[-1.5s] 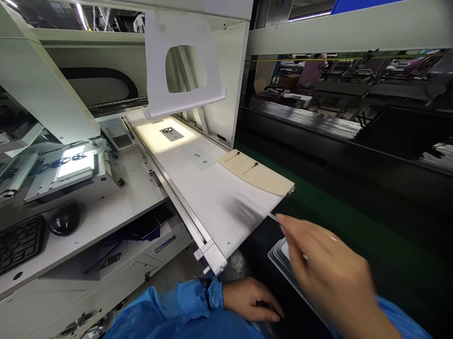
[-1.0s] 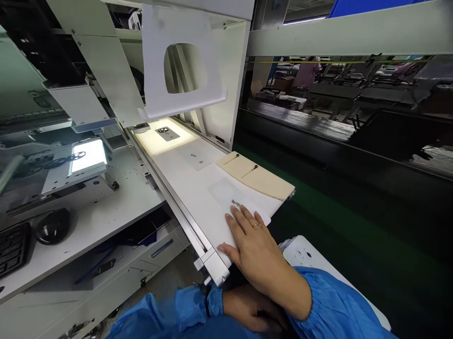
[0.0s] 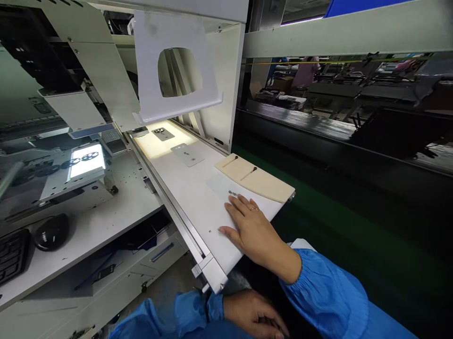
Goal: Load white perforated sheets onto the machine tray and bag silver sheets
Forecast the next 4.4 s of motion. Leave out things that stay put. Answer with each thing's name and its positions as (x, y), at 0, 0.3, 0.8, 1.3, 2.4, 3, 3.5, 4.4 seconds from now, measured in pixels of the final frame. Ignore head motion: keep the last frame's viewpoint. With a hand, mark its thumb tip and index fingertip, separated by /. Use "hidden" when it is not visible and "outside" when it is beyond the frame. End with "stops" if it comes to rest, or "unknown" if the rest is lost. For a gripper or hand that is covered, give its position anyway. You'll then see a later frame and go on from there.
white perforated sheet: (231, 193) (231, 193) (230, 192) (229, 191) (226, 187) (219, 185) stops
white perforated sheet: (303, 245) (303, 245) (303, 245) (303, 245) (303, 245) (303, 245) (303, 245) (366, 308)

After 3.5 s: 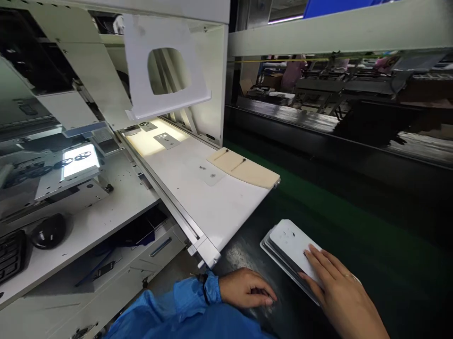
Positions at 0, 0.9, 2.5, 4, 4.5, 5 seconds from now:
white perforated sheet: (304, 253) (321, 256) hidden hidden (230, 186) (225, 190)
right hand: (303, 270)/(302, 250) (344, 270)/(339, 262) unknown

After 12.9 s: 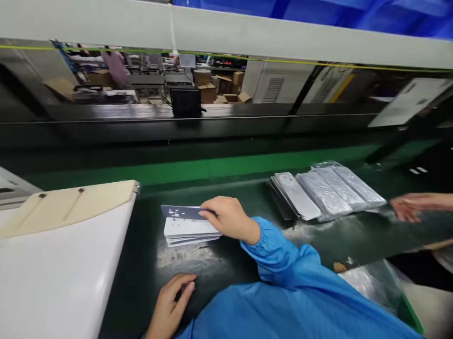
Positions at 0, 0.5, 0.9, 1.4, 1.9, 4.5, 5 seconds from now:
white perforated sheet: (188, 213) (186, 220) (182, 228) (142, 241) outside outside outside
right hand: (200, 212)/(199, 210) (197, 218)/(199, 217) (209, 226)/(202, 226) (191, 227)/(175, 230) (56, 294)/(36, 279) unknown

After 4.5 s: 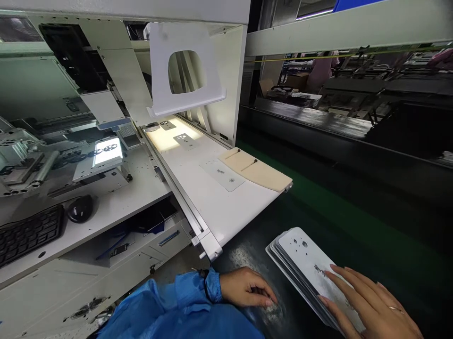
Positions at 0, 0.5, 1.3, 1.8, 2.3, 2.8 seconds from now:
white perforated sheet: (317, 269) (317, 269) (317, 269) (317, 269) (338, 269) (338, 274)

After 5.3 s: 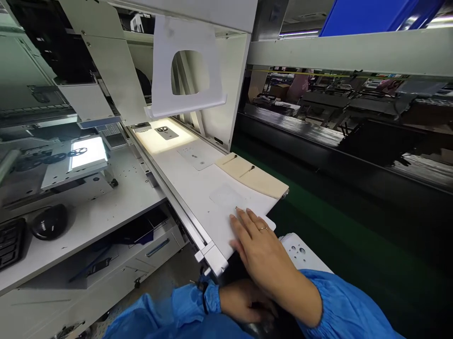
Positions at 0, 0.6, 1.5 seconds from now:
white perforated sheet: (238, 206) (232, 196) (232, 189)
right hand: (235, 236)/(232, 216) (216, 238)/(226, 206) (216, 229)/(226, 199)

